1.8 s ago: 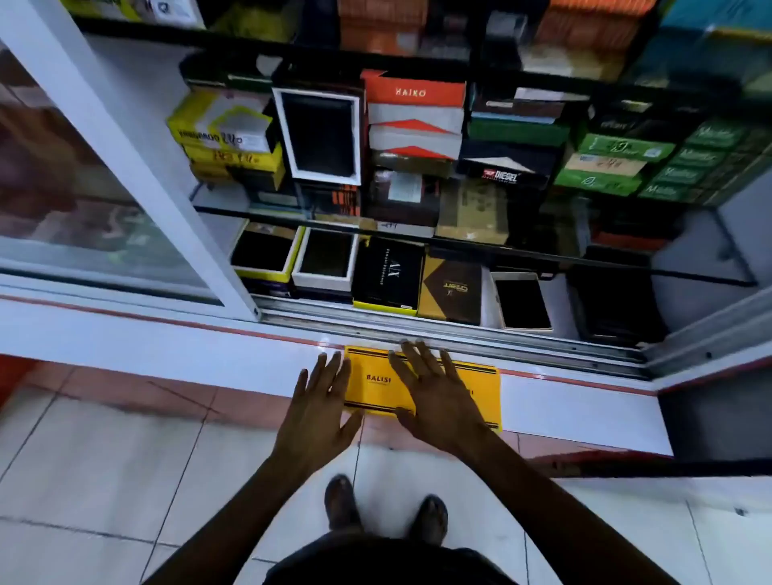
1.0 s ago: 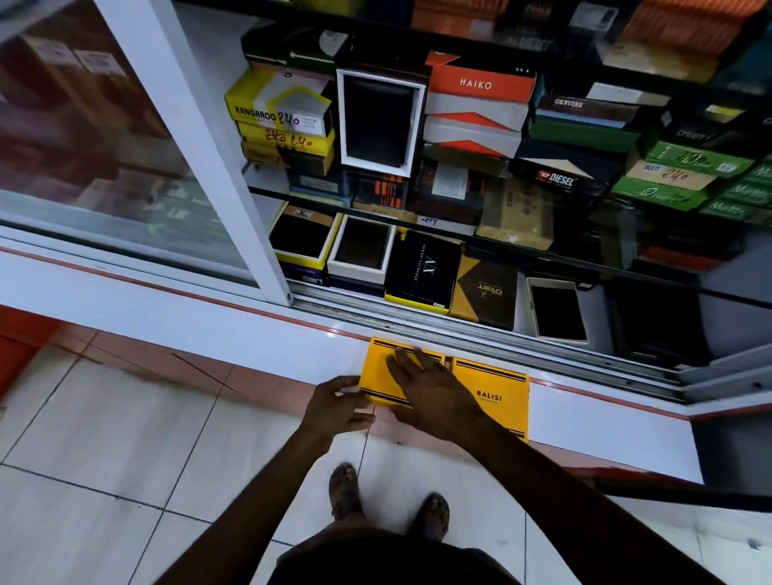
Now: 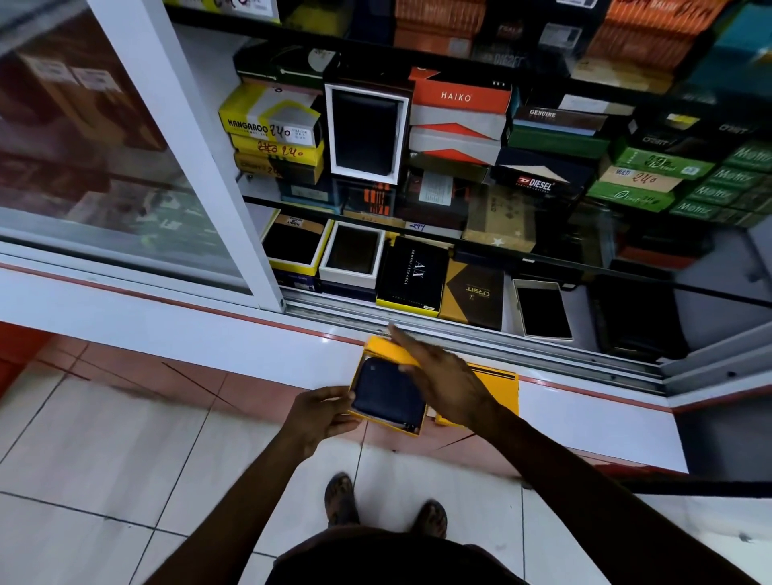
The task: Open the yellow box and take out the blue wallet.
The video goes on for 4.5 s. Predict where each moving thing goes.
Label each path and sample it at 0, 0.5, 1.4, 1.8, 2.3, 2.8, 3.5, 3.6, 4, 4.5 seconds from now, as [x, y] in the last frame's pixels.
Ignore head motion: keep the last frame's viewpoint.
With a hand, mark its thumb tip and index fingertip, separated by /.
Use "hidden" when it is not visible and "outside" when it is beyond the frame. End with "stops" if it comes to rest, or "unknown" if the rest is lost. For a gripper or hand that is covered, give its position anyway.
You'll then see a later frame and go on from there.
yellow box lid: [396, 353] [430, 329] [411, 358] [394, 369] hidden hidden hidden hidden hidden hidden
yellow box base: [388, 392] [358, 352] [386, 341] [390, 352] [392, 366] [380, 380] stops
blue zip wallet: [388, 391] [358, 351] [386, 338] [390, 349] [392, 364] [380, 378] stops
left hand: [354, 399]/[354, 395] [315, 367]/[322, 364] [349, 352]/[349, 355] [351, 360]/[353, 362] [358, 375]/[352, 384] [344, 380]/[342, 378] [420, 387]/[421, 377] [444, 394]/[445, 389] [466, 394]/[454, 401] [477, 373]/[462, 374]
right hand: [402, 365]/[391, 324] [453, 327]/[452, 317] [437, 353]/[430, 343] [428, 358]/[427, 358] [431, 374]/[421, 365] [422, 403]/[413, 415] [478, 405]/[489, 380] [491, 409]/[514, 387] [510, 404]/[511, 418] [514, 390]/[518, 397]

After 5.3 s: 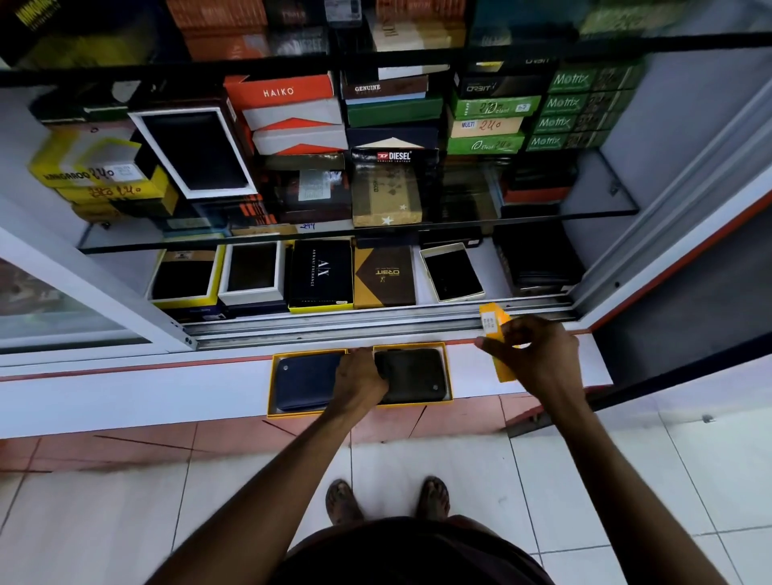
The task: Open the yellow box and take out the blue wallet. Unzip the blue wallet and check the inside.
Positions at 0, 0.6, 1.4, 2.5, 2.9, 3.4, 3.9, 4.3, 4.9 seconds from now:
blue zip wallet: [309, 381] [309, 381] [309, 381] [318, 381] [316, 380] [315, 378] [312, 358] [323, 320] [341, 277]
yellow box lid: [498, 343] [472, 365] hidden hidden hidden hidden hidden hidden hidden
yellow box base: [409, 375] [372, 375] [436, 375] stops
black zip wallet: [410, 375] [371, 374] [437, 375] stops
left hand: [380, 377]/[375, 370] [345, 360]/[327, 357] [405, 372]/[395, 384] [311, 376]/[313, 362] [288, 384]/[275, 389] [278, 370]/[268, 402] [293, 353]/[270, 348] [267, 293]/[281, 301] [320, 332]/[282, 250]
right hand: [478, 338]/[500, 337] [425, 367]/[432, 375] [497, 375]/[489, 381] [383, 374]/[380, 362] [320, 387]/[331, 378] [332, 388]/[340, 369] [291, 398]/[311, 347] [309, 346]/[308, 335] [337, 303]/[337, 301]

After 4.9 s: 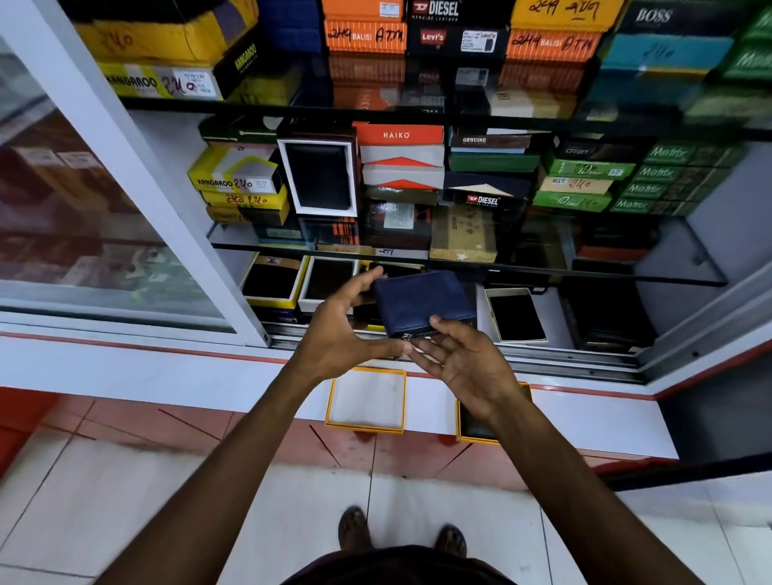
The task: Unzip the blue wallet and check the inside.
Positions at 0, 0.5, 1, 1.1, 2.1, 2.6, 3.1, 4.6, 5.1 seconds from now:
blue zip wallet: [422, 302] [429, 292] [430, 281] [430, 279] [412, 302] [403, 314] [382, 338] [388, 321] [399, 292]
left hand: [412, 348]/[383, 269] [402, 334]/[384, 271] [408, 322]/[381, 263] [411, 321]/[381, 261] [370, 306]/[400, 285] [396, 268]/[417, 285] [418, 307]/[436, 302] [395, 287]/[421, 280] [395, 261]/[407, 259]
right hand: [427, 324]/[428, 323] [438, 313]/[440, 299] [409, 331]/[429, 330] [421, 324]/[432, 320] [489, 293]/[484, 297] [452, 311]/[453, 300] [450, 293]/[449, 288] [451, 275]/[446, 272] [460, 265]/[453, 266]

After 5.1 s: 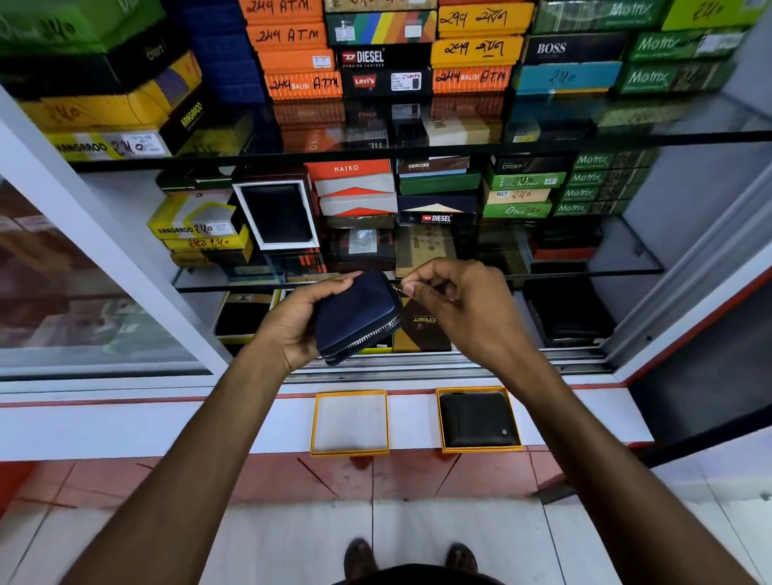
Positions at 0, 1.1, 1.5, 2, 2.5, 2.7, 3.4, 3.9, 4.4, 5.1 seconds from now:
blue zip wallet: [357, 316] [371, 279] [392, 270] [412, 268] [411, 272] [412, 282] [404, 280] [391, 281] [386, 304] [339, 384]
left hand: [352, 286]/[363, 284] [343, 272]/[337, 270] [374, 275]/[370, 277] [396, 272]/[395, 276] [388, 279]/[378, 275] [385, 291]/[372, 273] [352, 278]/[356, 257] [347, 302]/[343, 262] [332, 284]/[346, 280] [310, 395]/[305, 378]
right hand: [409, 284]/[404, 286] [392, 315]/[386, 312] [435, 292]/[431, 286] [393, 318]/[389, 311] [466, 272]/[466, 269] [457, 276]/[455, 265] [454, 299]/[453, 272] [445, 303]/[446, 268] [434, 322]/[434, 308] [381, 382]/[376, 375]

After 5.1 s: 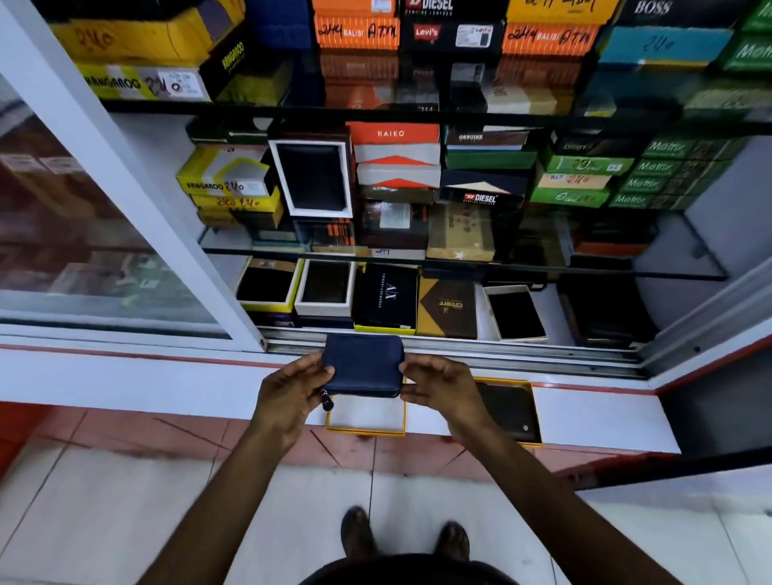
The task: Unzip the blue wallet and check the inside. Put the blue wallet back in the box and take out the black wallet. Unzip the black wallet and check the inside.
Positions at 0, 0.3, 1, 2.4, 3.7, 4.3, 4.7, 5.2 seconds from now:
blue zip wallet: [363, 365] [364, 386] [366, 401] stops
black zip wallet: [502, 411] [502, 411] [502, 411] [499, 412] [495, 411] [507, 392] [493, 332] [440, 314]
left hand: [333, 374]/[328, 355] [340, 397]/[335, 379] [342, 395]/[338, 394] [482, 420]/[474, 387] [468, 416]/[467, 387] [461, 402]/[456, 390] [474, 322]/[475, 321] [435, 299]/[441, 295]
right hand: [406, 368]/[401, 360] [399, 392]/[398, 383] [396, 408]/[397, 405] [501, 430]/[507, 393] [515, 435]/[507, 382] [518, 408]/[524, 379] [501, 347]/[517, 339] [491, 293]/[486, 273]

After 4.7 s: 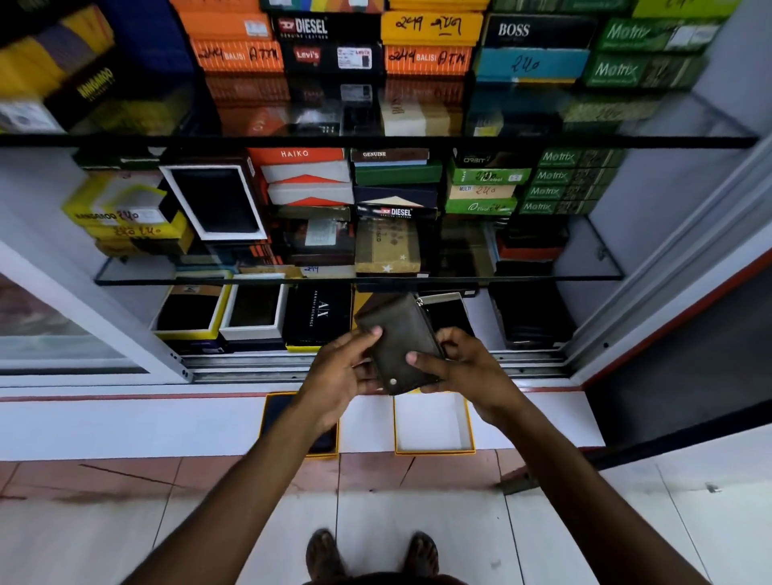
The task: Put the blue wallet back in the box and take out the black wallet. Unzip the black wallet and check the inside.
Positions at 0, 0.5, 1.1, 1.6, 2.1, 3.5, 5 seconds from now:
black zip wallet: [402, 344] [336, 333] [309, 306] [338, 307] [336, 319] [336, 312] [338, 302]
left hand: [382, 335]/[388, 333] [332, 317]/[343, 311] [303, 290]/[310, 288] [330, 304]/[331, 294] [336, 295]/[339, 300] [314, 267]/[364, 281] [318, 283]/[324, 269]
right hand: [410, 359]/[429, 348] [386, 307]/[383, 287] [365, 329]/[352, 326] [393, 308]/[394, 305] [401, 299]/[398, 295] [389, 306]/[382, 308] [420, 308]/[412, 305]

